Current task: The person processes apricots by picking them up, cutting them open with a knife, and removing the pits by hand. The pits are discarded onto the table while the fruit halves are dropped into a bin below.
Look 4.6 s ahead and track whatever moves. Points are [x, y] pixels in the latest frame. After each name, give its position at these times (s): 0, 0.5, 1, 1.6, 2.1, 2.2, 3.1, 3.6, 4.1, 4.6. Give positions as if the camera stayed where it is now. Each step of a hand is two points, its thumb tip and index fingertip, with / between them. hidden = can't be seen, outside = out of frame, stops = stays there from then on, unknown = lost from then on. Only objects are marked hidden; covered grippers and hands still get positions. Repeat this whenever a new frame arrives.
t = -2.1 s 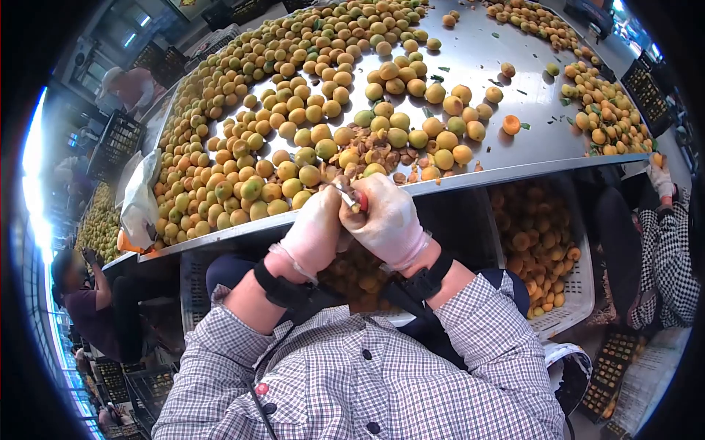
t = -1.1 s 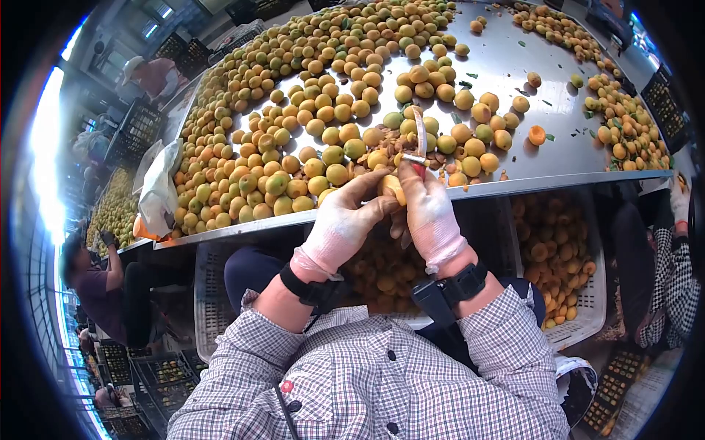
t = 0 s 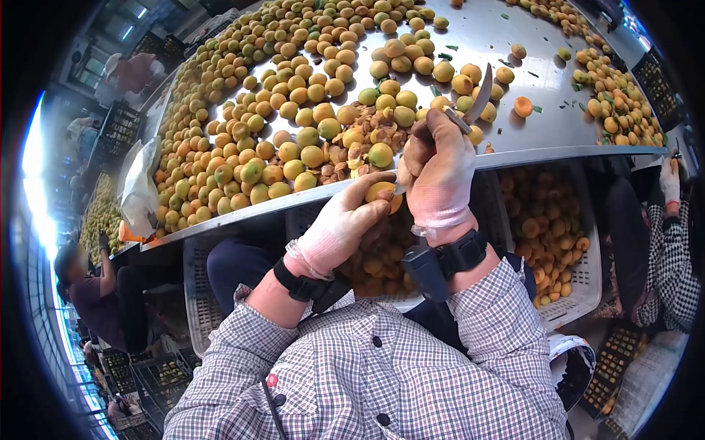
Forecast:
red-handled curved knife: [459, 122] [454, 128] [464, 132] [521, 96] [521, 95] [520, 97] [398, 148] [391, 157] [384, 160] [390, 158]
orange-yellow apricot: [382, 197] [386, 200] [382, 193] [383, 249] hidden hidden hidden hidden hidden hidden
yellow-green apricot: [403, 115] [403, 115] [403, 115] [403, 115] [403, 115] [408, 112] [375, 151] [371, 159] [364, 163] [342, 151]
left hand: [387, 202]/[394, 181] [396, 214]/[397, 184] [385, 178]/[394, 178] [388, 224]/[391, 216] [404, 136]/[398, 128] [408, 126]/[404, 117] [373, 155]/[377, 132] [370, 162]/[375, 140] [369, 165]/[371, 145] [325, 150]/[351, 132]
right hand: [433, 112]/[421, 132] [432, 117]/[426, 143] [454, 112]/[447, 132] [504, 82]/[495, 85] [503, 81]/[494, 87] [502, 83]/[493, 89] [392, 164]/[394, 155] [386, 177]/[388, 165] [377, 178]/[381, 168] [375, 184]/[369, 185]

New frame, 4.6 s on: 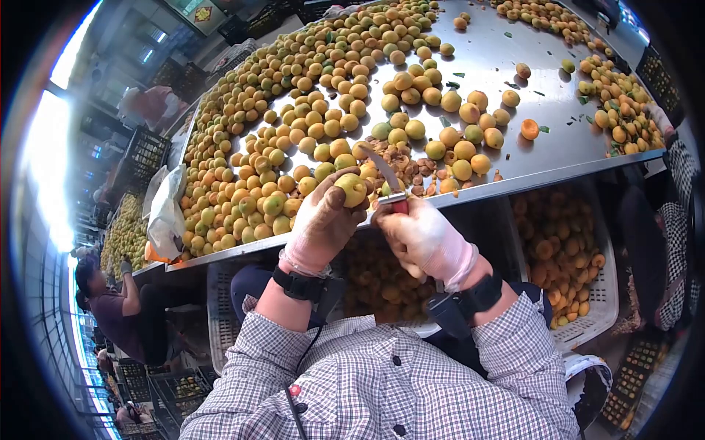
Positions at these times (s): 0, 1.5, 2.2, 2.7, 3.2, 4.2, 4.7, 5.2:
red-handled curved knife: [395, 195] [389, 203] [383, 209] [381, 206] [386, 203] [382, 206] stops
yellow-green apricot: [350, 190] [372, 205] [362, 199] [360, 191] stops
left hand: [334, 191]/[360, 171] [369, 203]/[377, 190] [351, 194]/[371, 185] [363, 198]/[344, 157] [353, 191]/[361, 178] [377, 207]/[369, 177] [366, 195]/[366, 178] [372, 202]/[363, 177]
right hand: [382, 220]/[377, 220] [390, 218]/[400, 210] [389, 227]/[391, 217] stops

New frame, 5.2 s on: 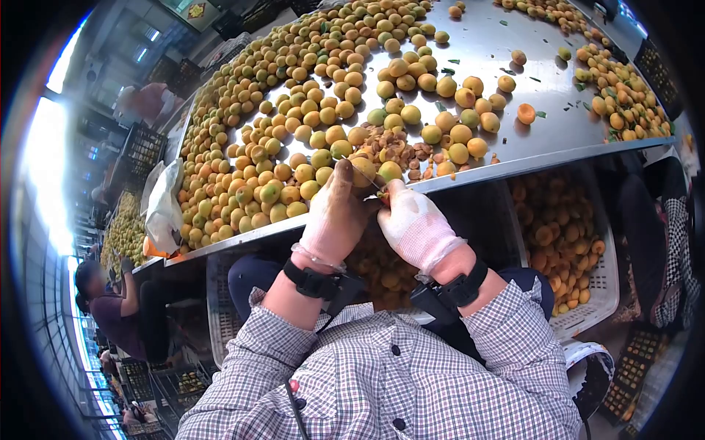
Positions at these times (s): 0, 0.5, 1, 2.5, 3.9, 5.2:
red-handled curved knife: [378, 190] [377, 190] [381, 202] [409, 162] [450, 135] [464, 140]
yellow-green apricot: [360, 173] [362, 175] [299, 153] [386, 202] [383, 206] [397, 194]
left hand: [367, 184]/[358, 160] [351, 171]/[366, 162] [287, 150]/[312, 148] [372, 209]/[373, 220] [374, 193]/[393, 184] [401, 178]/[399, 187]
right hand: [386, 207]/[392, 199] [381, 208]/[390, 199] [388, 210]/[397, 200] [390, 169]/[383, 189] [423, 135]/[411, 137] [442, 122]/[426, 124]

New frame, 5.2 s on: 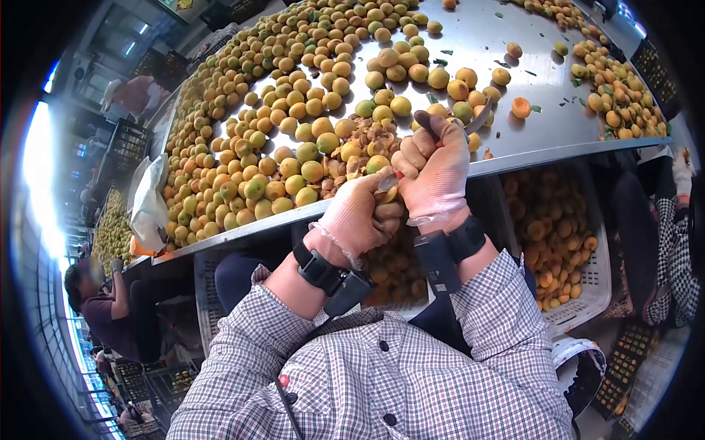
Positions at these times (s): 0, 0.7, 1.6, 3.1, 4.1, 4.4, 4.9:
red-handled curved knife: [458, 135] [388, 150] [453, 113] [378, 172] [374, 174] [377, 174] [370, 176]
yellow-green apricot: [386, 191] [347, 174] hidden hidden hidden hidden hidden
yellow apricot: [473, 142] [473, 142] [414, 129] [360, 176] [356, 159] [359, 158] [350, 158]
left hand: [391, 174]/[388, 183] [362, 185]/[354, 155] [379, 170]/[381, 158] [367, 178]/[363, 158] [355, 170]/[351, 141] [367, 174]/[338, 132] [359, 167]/[326, 134]
right hand: [435, 116]/[418, 118] [371, 156]/[384, 150] [430, 125]/[422, 123] [376, 190]/[382, 174] [372, 193]/[380, 186] [381, 195]/[385, 186] [379, 194]/[385, 184]

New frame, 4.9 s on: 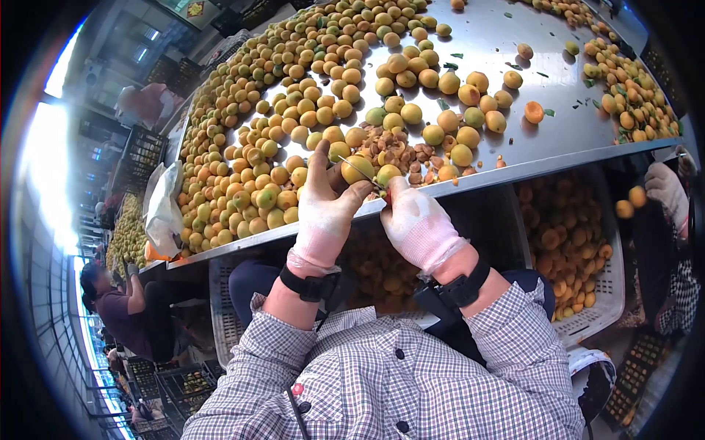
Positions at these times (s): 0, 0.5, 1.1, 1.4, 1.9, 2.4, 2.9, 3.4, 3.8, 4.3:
red-handled curved knife: [379, 188] [378, 190] [373, 191] [383, 200] [394, 171] [376, 193] [359, 204] [377, 189] [441, 144] [449, 128]
yellow apricot: [357, 170] [357, 171] [353, 173] [300, 161] [372, 193] [364, 212] [347, 217] [325, 203] [369, 213] [384, 198]
left hand: [365, 180]/[333, 146] [352, 171]/[356, 154] [339, 169]/[359, 168] [290, 159]/[312, 158] [371, 201]/[374, 181] [349, 198]/[369, 197] [334, 191]/[351, 203] [304, 190]/[327, 194] [353, 201]/[374, 194] [379, 200]/[387, 179]
right hand: [388, 206]/[394, 196] [383, 208]/[390, 197] [382, 209]/[389, 199] [386, 207]/[395, 198] [375, 177]/[384, 187] [358, 194]/[378, 191] [345, 206]/[361, 203] [362, 196]/[361, 195] [418, 124]/[411, 158] [429, 108]/[419, 141]

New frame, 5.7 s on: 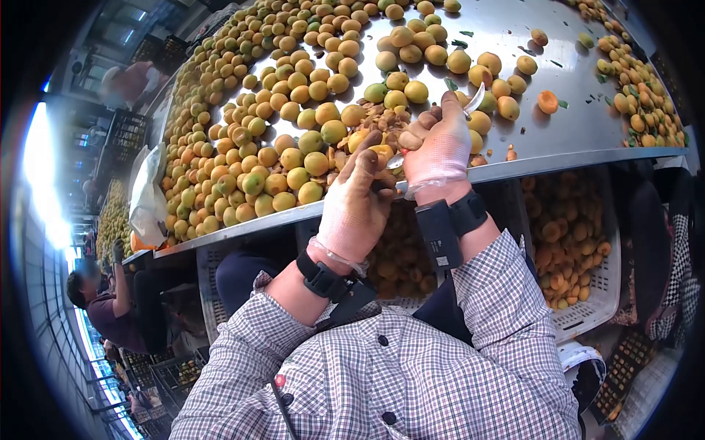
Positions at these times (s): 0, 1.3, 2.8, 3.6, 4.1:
red-handled curved knife: [459, 117] [412, 100] [409, 150] [392, 168] [391, 170]
yellow apricot: [380, 157] [364, 158] hidden hidden hidden
yellow apricot: [478, 123] [478, 123] [370, 150] [362, 173] [369, 175]
left hand: [381, 185]/[381, 143] [368, 172]/[364, 149] [364, 158]/[369, 129] [364, 177]/[368, 150] [370, 175]/[374, 157]
right hand: [449, 91]/[440, 110] [392, 107]/[392, 114] [392, 161]/[396, 153] [391, 187]/[397, 172] [391, 187]/[392, 169]

